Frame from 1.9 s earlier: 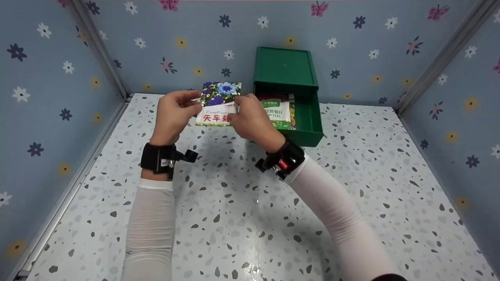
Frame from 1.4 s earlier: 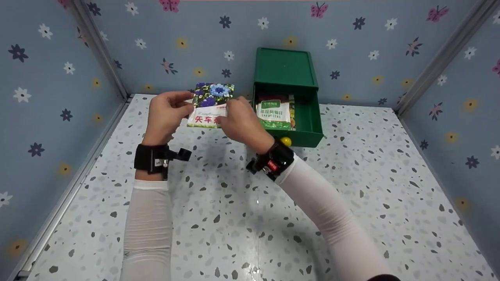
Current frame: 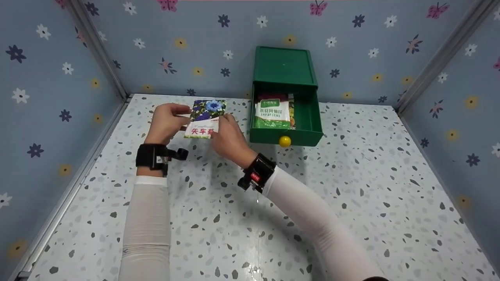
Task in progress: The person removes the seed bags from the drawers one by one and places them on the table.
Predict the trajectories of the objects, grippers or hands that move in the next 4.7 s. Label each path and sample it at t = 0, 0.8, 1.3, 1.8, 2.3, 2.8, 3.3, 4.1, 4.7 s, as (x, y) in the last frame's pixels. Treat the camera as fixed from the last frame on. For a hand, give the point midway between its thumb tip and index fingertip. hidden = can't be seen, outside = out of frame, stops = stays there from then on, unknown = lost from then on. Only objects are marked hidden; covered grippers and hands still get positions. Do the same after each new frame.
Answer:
blue cornflower seed packet: (205, 119) (218, 127) (226, 133) (233, 138) (236, 141) (238, 142) stops
left hand: (185, 110) (197, 120) (205, 125) (210, 130) (213, 133) (215, 133) (216, 134) (216, 134) (215, 124)
right hand: (212, 121) (223, 131) unknown

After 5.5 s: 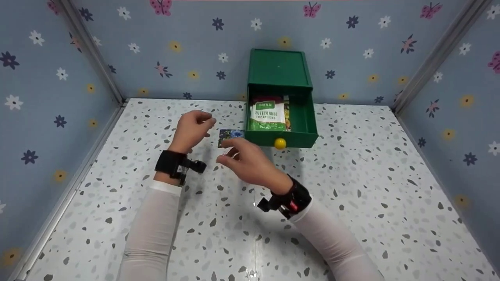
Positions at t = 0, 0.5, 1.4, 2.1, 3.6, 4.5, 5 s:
green and pink impatiens seed packet: (267, 113) (267, 113) (267, 113) (272, 114) (280, 112) stops
left hand: (208, 114) (220, 106) (252, 95) (260, 103) (268, 114) stops
right hand: (214, 147) (234, 127) (271, 102) (277, 109) (278, 115) stops

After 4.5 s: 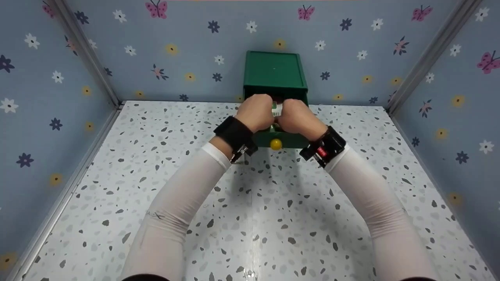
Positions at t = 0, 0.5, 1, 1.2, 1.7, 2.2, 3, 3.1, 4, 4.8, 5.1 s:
green and pink impatiens seed packet: (276, 112) (277, 113) (277, 112) (276, 111) (276, 110) (273, 109) (273, 111) (273, 111) (273, 108) (272, 102) (270, 103)
left hand: (263, 112) (263, 113) (264, 111) (263, 110) (259, 105) (253, 104) (250, 105) (250, 105) (255, 99) (252, 95) (249, 96)
right hand: (273, 116) (276, 116) (276, 114) (276, 114) (282, 109) (285, 108) (284, 110) (282, 111) (282, 100) (283, 95) (281, 94)

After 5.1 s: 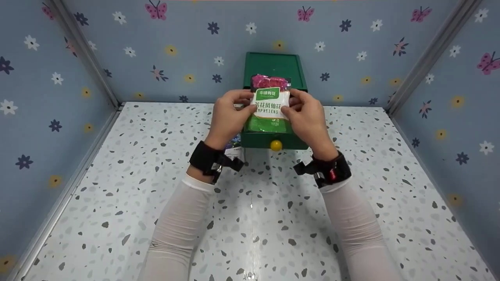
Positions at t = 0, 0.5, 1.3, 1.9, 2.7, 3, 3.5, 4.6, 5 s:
green and pink impatiens seed packet: (270, 104) (266, 105) (260, 102) (247, 101) (229, 103) (223, 103) (215, 106) (201, 110) (194, 113)
left hand: (249, 98) (246, 100) (239, 95) (224, 92) (206, 96) (200, 97) (192, 99) (179, 102) (173, 104)
right hand: (281, 95) (278, 97) (272, 92) (259, 93) (241, 96) (235, 97) (227, 99) (212, 104) (205, 107)

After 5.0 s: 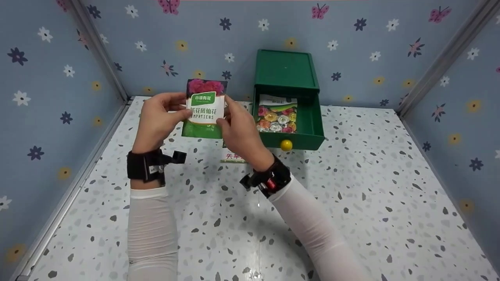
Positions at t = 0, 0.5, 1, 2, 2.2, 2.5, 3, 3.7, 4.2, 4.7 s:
green and pink impatiens seed packet: (205, 109) (201, 117) (201, 122) (205, 133) (206, 135) (207, 137) (206, 142) (206, 145) stops
left hand: (184, 100) (182, 106) (182, 111) (190, 123) (190, 126) (190, 129) (191, 133) (191, 137) stops
right hand: (216, 104) (213, 113) (212, 120) (216, 130) (216, 134) (215, 137) (213, 144) (213, 145) (211, 146) (211, 152)

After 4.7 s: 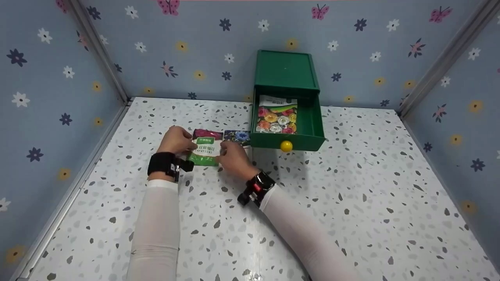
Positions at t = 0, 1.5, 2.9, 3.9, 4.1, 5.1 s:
left hand: (189, 139) (192, 107) (246, 103) (271, 105) (270, 109) (273, 116)
right hand: (211, 153) (198, 134) (283, 105) (289, 117) stops

